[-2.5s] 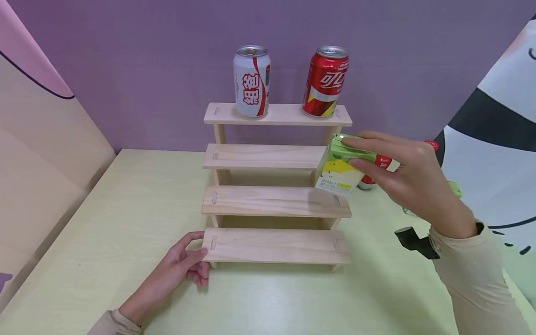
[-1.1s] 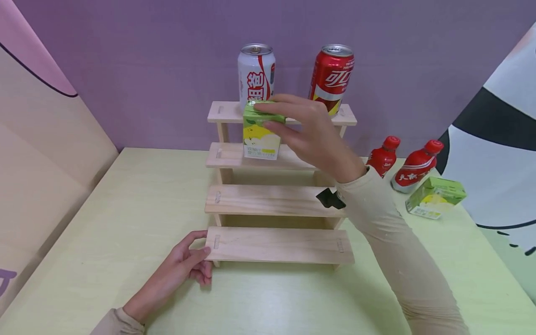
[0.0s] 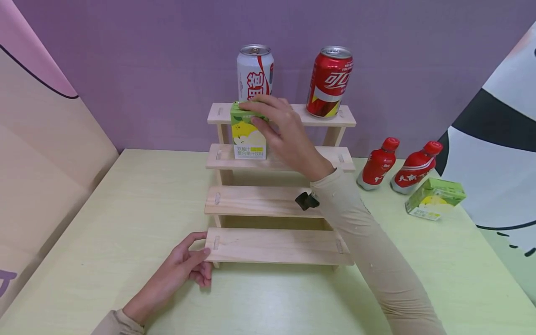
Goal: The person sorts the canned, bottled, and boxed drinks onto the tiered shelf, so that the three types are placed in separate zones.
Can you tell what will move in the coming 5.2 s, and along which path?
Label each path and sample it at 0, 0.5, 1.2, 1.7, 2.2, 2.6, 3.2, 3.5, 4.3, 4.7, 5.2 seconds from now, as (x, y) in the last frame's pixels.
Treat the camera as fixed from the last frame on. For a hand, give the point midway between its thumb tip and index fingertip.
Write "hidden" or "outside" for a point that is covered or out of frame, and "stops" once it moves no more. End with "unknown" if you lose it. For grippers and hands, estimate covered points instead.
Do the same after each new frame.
right hand: (256, 118) (268, 119) (309, 139) (348, 154) (392, 166) (414, 168) (428, 178) (431, 182) stops

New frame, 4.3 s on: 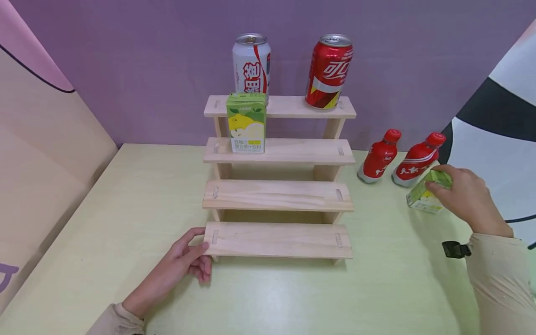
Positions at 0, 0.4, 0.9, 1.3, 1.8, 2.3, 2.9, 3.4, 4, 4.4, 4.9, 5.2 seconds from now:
green and yellow juice carton: (428, 192) (429, 192) (430, 193) (432, 191) (435, 193) (438, 194) (433, 192) (415, 182) (410, 175) (409, 172) (411, 162) (415, 151)
right hand: (433, 177) (434, 177) (435, 177) (437, 182) (440, 184) (447, 185) (435, 181) (418, 176) (412, 168) (409, 164) (411, 153) (413, 144)

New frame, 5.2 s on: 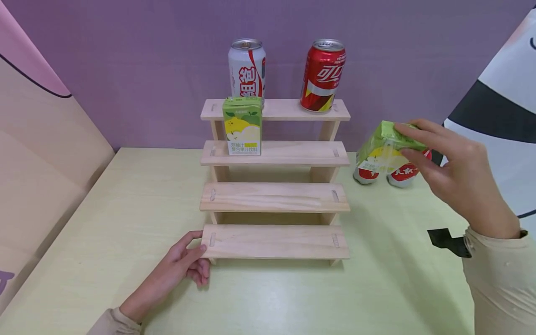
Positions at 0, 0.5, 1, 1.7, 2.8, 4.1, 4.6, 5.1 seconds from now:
green and yellow juice carton: (389, 148) (377, 137) (352, 129) (329, 127) stops
small red drink bottle: (366, 174) (366, 174) (366, 174) (366, 174) (366, 174) (366, 174) (366, 174) (372, 158)
right hand: (405, 145) (396, 135) (368, 125) (343, 119) (339, 118) (376, 121) (386, 127) (385, 139)

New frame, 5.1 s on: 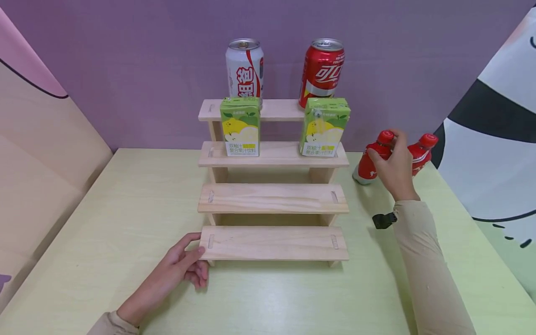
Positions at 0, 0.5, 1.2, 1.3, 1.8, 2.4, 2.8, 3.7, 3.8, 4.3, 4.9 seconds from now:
small red drink bottle: (371, 159) (371, 159) (372, 158) (372, 159) (372, 158) (371, 156) (372, 152) (376, 143) (377, 144) (385, 144) (383, 146)
right hand: (384, 139) (381, 144) (381, 146) (382, 146) (381, 146) (379, 141) (379, 137) (383, 129) (383, 129) (394, 131) (393, 131)

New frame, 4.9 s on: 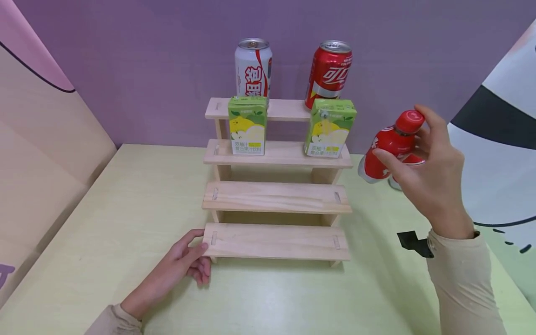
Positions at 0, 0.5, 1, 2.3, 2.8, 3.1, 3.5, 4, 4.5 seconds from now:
small red drink bottle: (389, 148) (390, 148) (365, 155) (264, 163) (241, 166) (237, 168) stops
right hand: (399, 134) (399, 134) (374, 143) (264, 151) (241, 153) (238, 154) (241, 153) (241, 154) (250, 156)

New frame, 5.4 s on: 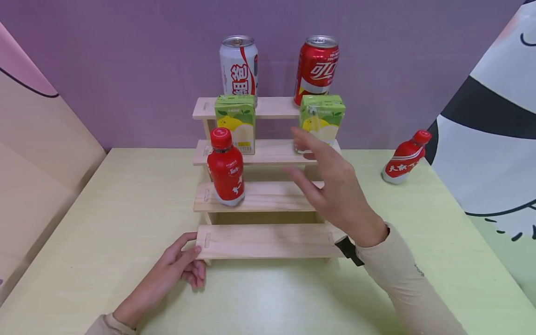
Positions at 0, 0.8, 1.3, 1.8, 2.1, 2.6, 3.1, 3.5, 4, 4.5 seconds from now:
right hand: (300, 154) (383, 117) (400, 117) (414, 123) (419, 127) (414, 137) (412, 141) stops

